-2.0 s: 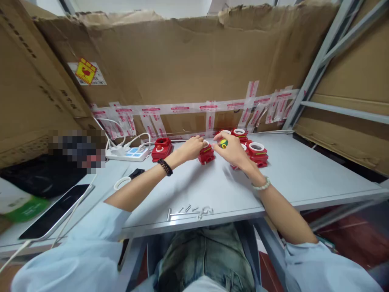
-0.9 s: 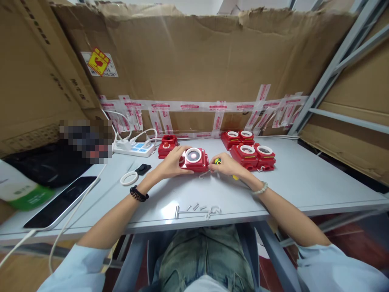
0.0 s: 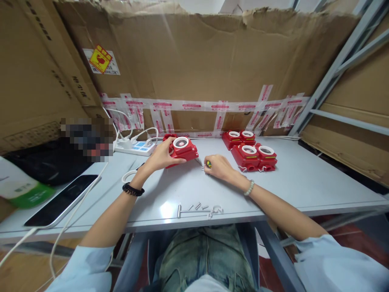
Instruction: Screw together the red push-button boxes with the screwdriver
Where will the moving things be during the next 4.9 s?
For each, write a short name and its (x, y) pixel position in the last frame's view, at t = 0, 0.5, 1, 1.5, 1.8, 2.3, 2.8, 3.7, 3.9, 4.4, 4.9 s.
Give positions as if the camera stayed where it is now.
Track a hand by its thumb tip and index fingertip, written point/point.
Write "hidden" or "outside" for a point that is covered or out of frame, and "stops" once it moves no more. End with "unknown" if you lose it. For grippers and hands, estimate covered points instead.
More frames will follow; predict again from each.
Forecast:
red push-button box with white ring: (182, 150) (181, 151) (181, 152) (182, 158) (183, 159) (183, 161) (185, 167) (194, 171) stops
green and yellow screwdriver: (208, 164) (202, 165) (244, 181) (251, 205) (246, 205) (241, 203) (237, 150) (223, 151) stops
silver screw: hidden hidden (219, 180) (221, 209) (216, 208) (212, 208) stops
left hand: (186, 160)/(181, 141) (185, 161)/(180, 141) (184, 162)/(179, 143) (186, 167)/(182, 148) (186, 168)/(183, 151) (187, 170)/(183, 153) (196, 173)/(193, 154) (208, 195)/(206, 193) (209, 206)/(208, 204) (211, 211)/(208, 212) (208, 225)/(205, 216)
right hand: (206, 167)/(205, 166) (198, 167)/(201, 167) (248, 184)/(244, 186) (253, 204)/(249, 209) (248, 205)/(244, 210) (244, 204)/(239, 207) (227, 122)/(233, 139) (226, 120)/(227, 137) (226, 121)/(227, 138) (224, 123)/(225, 139) (223, 124)/(224, 140)

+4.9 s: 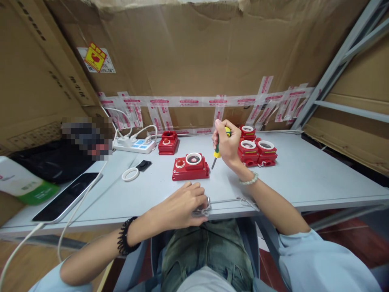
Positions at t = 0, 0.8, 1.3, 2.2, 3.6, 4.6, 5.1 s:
green and yellow screwdriver: (218, 148) (220, 146) (219, 147) (213, 147) (206, 144) (205, 143) (205, 141)
left hand: (205, 220)/(202, 211) (224, 198)/(217, 196) (196, 166)/(194, 150) (201, 178)/(200, 159) (212, 166)/(211, 170) (213, 166)/(208, 156) (210, 165)/(207, 165)
right hand: (217, 119)/(219, 135) (218, 118)/(220, 134) (219, 115)/(220, 133) (215, 113)/(218, 133) (197, 139)/(201, 134) (196, 136)/(200, 131) (195, 136)/(199, 130)

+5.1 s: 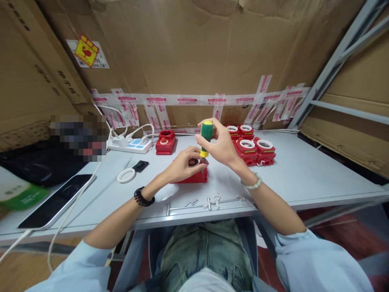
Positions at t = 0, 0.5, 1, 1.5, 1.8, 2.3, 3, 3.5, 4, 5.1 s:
green and yellow screwdriver: (205, 141) (207, 142) (210, 143) (230, 134) (229, 135) (228, 137) (226, 138) (216, 140) (213, 140) (210, 136)
left hand: (210, 165)/(207, 165) (210, 166)/(199, 165) (207, 174)/(201, 170) (209, 177)/(204, 176) (205, 209)/(207, 209) (219, 198)/(217, 197) (202, 195)/(204, 196) (205, 181)/(202, 161) (206, 180)/(203, 161) (208, 173)/(205, 156)
right hand: (196, 136)/(199, 129) (195, 136)/(198, 131) (193, 134)/(203, 134) (225, 110)/(228, 120) (222, 111)/(226, 122) (221, 113)/(227, 123) (219, 115)/(223, 125) (211, 123)/(216, 124) (210, 122)/(213, 124) (203, 132)/(206, 122)

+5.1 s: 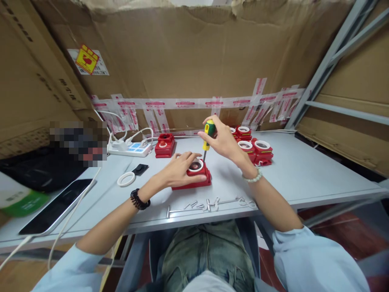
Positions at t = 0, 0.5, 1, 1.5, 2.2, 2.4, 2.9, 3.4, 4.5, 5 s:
green and yellow screwdriver: (208, 138) (208, 139) (206, 140) (205, 138) (201, 137) (204, 137) (207, 140) (205, 135) (217, 126) (214, 129)
left hand: (207, 174)/(203, 157) (208, 152)/(205, 155) (209, 153)/(203, 155) (208, 154)/(206, 150) (208, 153)/(202, 150) (206, 152)/(206, 153) (208, 154)/(204, 156) (207, 153)/(207, 152) (196, 199)/(197, 200) (185, 193)/(189, 194)
right hand: (201, 133)/(204, 124) (198, 133)/(204, 124) (198, 135)/(200, 125) (197, 135)/(201, 129) (195, 136)/(202, 135) (197, 134)/(204, 133) (196, 134)/(202, 134) (199, 133)/(207, 134) (210, 119)/(219, 122) (209, 121)/(218, 117)

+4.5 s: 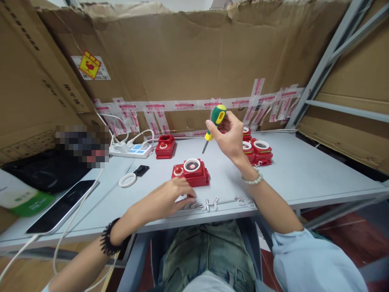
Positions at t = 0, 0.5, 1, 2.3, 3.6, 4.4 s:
red push-button box with white ring: (190, 174) (190, 174) (198, 171) stops
green and yellow screwdriver: (213, 127) (211, 130) (201, 136) (192, 152) stops
left hand: (194, 200)/(195, 201) (184, 194)/(188, 195) (195, 182)/(192, 157) (201, 181)/(198, 169) (199, 173)/(191, 172) (195, 168)/(196, 168)
right hand: (206, 121)/(215, 124) (205, 123)/(214, 119) (197, 133)/(203, 116) (181, 152)/(186, 137) (179, 149)/(182, 137) (182, 149)/(182, 135)

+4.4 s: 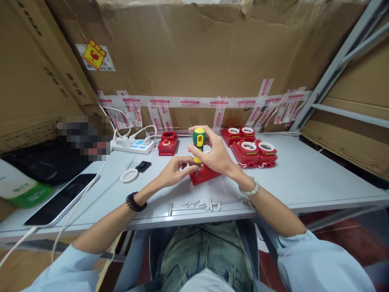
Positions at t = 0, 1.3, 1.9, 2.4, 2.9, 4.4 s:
green and yellow screwdriver: (198, 148) (202, 147) (202, 146) (215, 140) (210, 142) (194, 142)
left hand: (200, 167)/(201, 167) (202, 166)/(195, 166) (201, 173)/(195, 175) (192, 199)/(192, 201) (186, 190)/(185, 193) (206, 183)/(194, 171)
right hand: (190, 147)/(190, 133) (188, 148)/(190, 135) (188, 146)/(197, 135) (204, 130)/(211, 123) (198, 135)/(207, 128) (185, 134)/(185, 129)

